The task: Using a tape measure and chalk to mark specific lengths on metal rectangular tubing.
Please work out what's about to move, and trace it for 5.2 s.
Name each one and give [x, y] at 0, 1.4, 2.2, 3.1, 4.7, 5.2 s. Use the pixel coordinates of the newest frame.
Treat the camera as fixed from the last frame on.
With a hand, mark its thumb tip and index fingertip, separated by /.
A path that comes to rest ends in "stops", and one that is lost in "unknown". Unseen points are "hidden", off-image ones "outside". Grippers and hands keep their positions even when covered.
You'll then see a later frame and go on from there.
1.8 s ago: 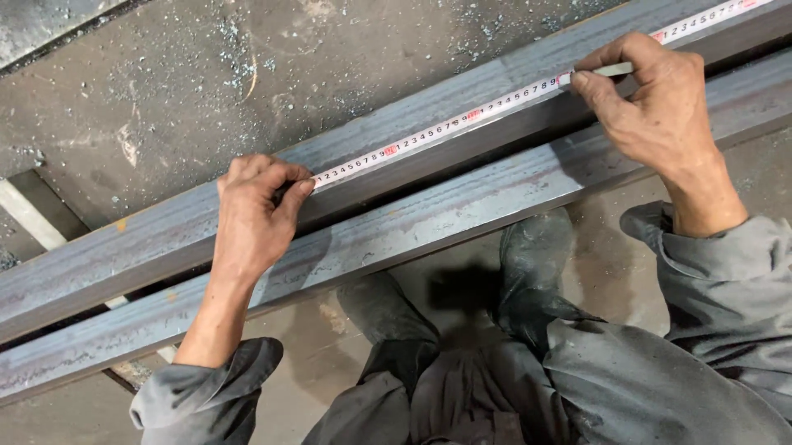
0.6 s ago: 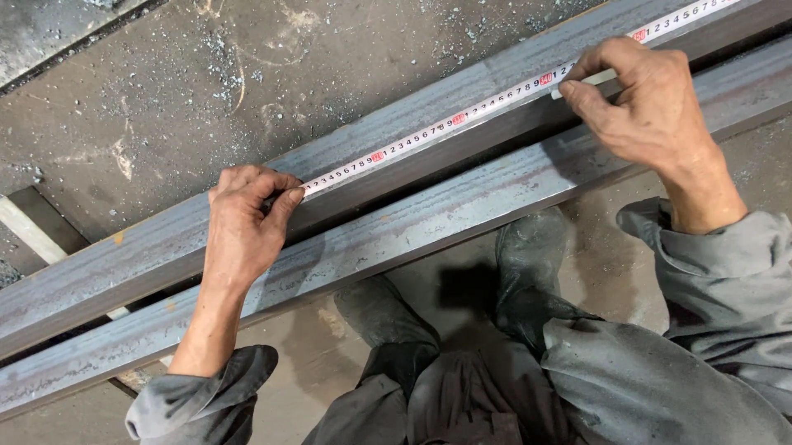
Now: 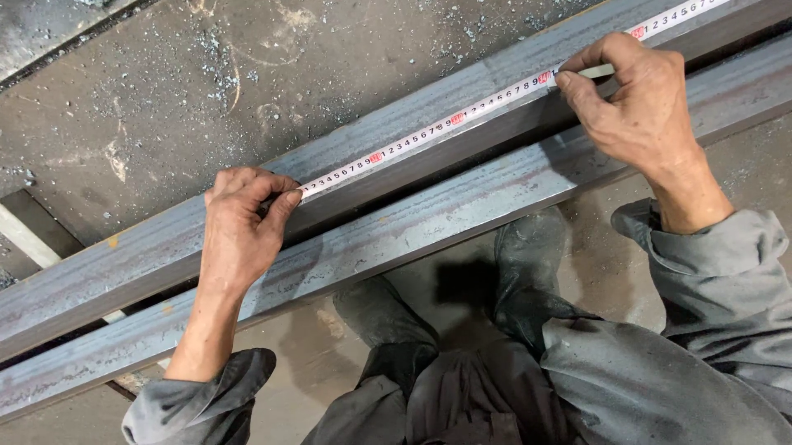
white tape measure with red markings: [495, 101] [542, 56] outside outside [711, 12] outside
flat white chalk stick: [592, 73] [625, 316] hidden hidden hidden outside
left hand: [299, 198]/[295, 188] [406, 119]/[403, 114] [543, 52]/[527, 47] [591, 120]/[573, 111] [564, 82]/[552, 77] [567, 81]/[560, 75]
right hand: [564, 75]/[574, 69] [615, 317]/[616, 300] outside outside unknown

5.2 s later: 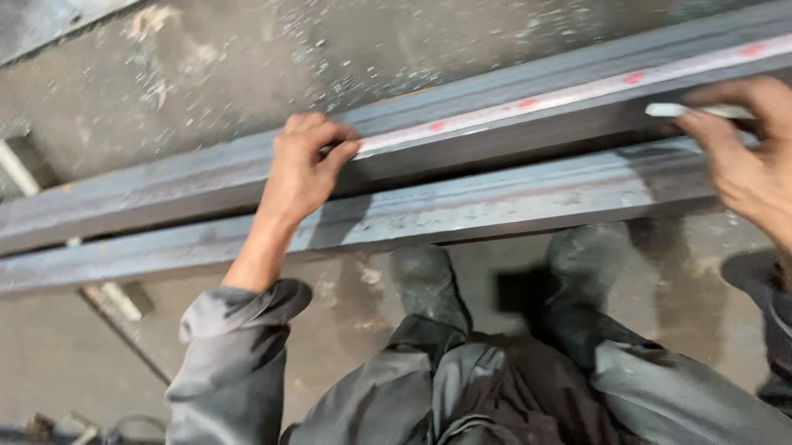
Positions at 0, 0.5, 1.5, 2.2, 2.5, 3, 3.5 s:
white tape measure with red markings: [572, 95] [604, 83] [601, 84] [596, 85] [594, 88] [585, 83] outside
flat white chalk stick: [699, 111] [686, 78] [672, 79] [676, 78] [670, 80] [755, 122] [688, 324]
left hand: [354, 147]/[351, 141] [358, 147]/[356, 137] [358, 148]/[356, 138] [358, 148]/[356, 139] [358, 149]/[356, 140] [370, 141]/[369, 132] [626, 73]/[619, 69]
right hand: [685, 114]/[685, 111] [662, 84]/[676, 71] [654, 84]/[669, 79] [660, 85]/[671, 75] [654, 85]/[668, 76] [740, 128]/[744, 117] [672, 329]/[675, 309]

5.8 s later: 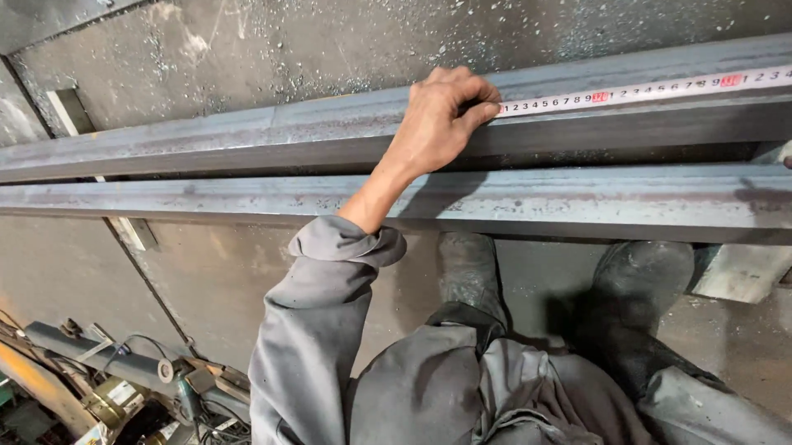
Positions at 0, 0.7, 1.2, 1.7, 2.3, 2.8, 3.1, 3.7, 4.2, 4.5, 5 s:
white tape measure with red markings: [643, 91] [621, 101] [739, 94] [765, 91] [766, 87] [767, 87] [767, 89] [765, 88] [754, 66] outside outside
flat white chalk stick: hidden hidden outside outside outside outside outside outside [768, 336] outside outside
left hand: [495, 109]/[493, 102] [491, 114]/[492, 105] [492, 118]/[489, 111] [494, 118]/[493, 111] [494, 117]/[494, 108] [495, 117]/[494, 109] [495, 118]/[494, 110] [494, 118]/[493, 110] [602, 91]/[595, 84] outside/[785, 60] [789, 66]/[776, 60]

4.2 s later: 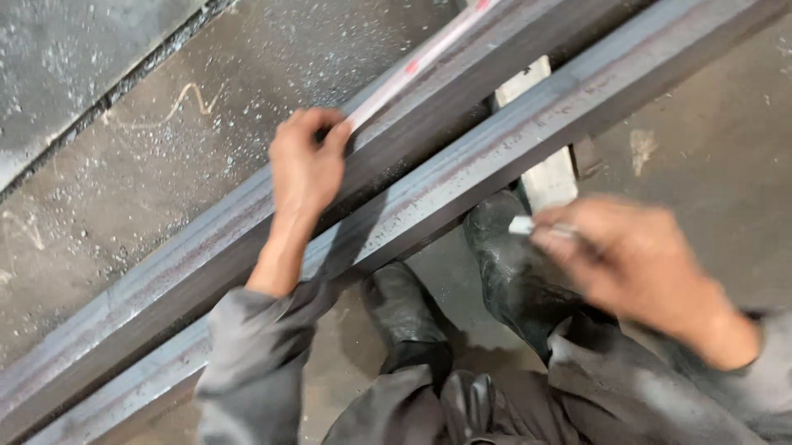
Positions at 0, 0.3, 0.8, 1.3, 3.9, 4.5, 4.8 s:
white tape measure with red markings: [421, 61] [499, 2] outside outside outside outside outside
flat white chalk stick: [544, 227] [619, 322] [733, 188] hidden hidden outside outside
left hand: [345, 125]/[339, 122] [445, 49]/[439, 47] [442, 49]/[435, 49] [413, 67]/[404, 61] [484, 32]/[476, 31] [485, 44]/[478, 38] [484, 42]/[479, 35]
right hand: [540, 241]/[537, 226] [607, 332]/[602, 313] [724, 199]/[725, 165] outside unknown

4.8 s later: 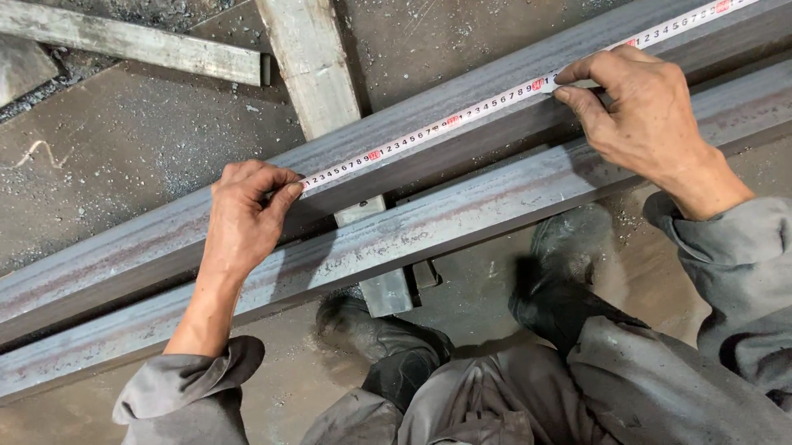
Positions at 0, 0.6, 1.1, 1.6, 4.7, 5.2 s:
white tape measure with red markings: [510, 95] [511, 93] [509, 97] [496, 94] [688, 36] [696, 35]
flat white chalk stick: [574, 85] [582, 78] [572, 83] [626, 179] hidden hidden
left hand: [299, 189]/[296, 181] [300, 188]/[298, 180] [301, 188]/[299, 180] [326, 170]/[322, 165] [553, 94]/[545, 91] [557, 97]/[547, 92]
right hand: [562, 93]/[570, 83] [570, 91]/[575, 82] [561, 87]/[567, 76] [627, 188]/[630, 170] unknown

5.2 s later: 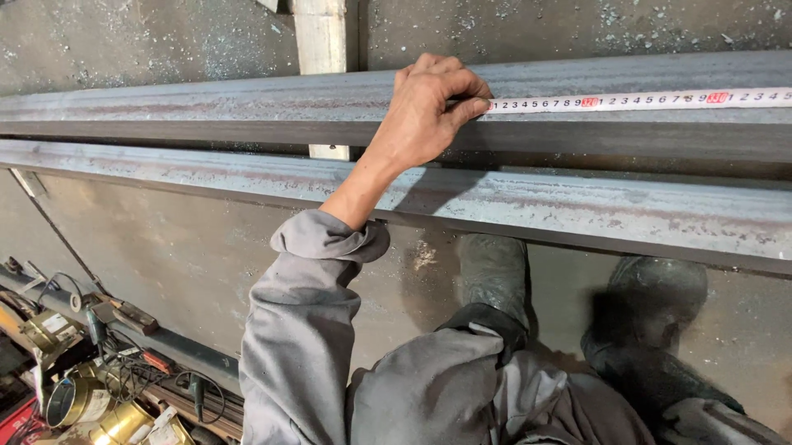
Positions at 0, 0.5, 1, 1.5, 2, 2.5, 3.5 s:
white tape measure with red markings: [637, 101] [771, 95] outside outside outside outside outside
left hand: [488, 108]/[484, 101] [493, 108]/[489, 99] [493, 107]/[491, 96] [490, 106]/[491, 94] [492, 107]/[490, 96] [491, 108]/[491, 96] [640, 79]/[639, 69]

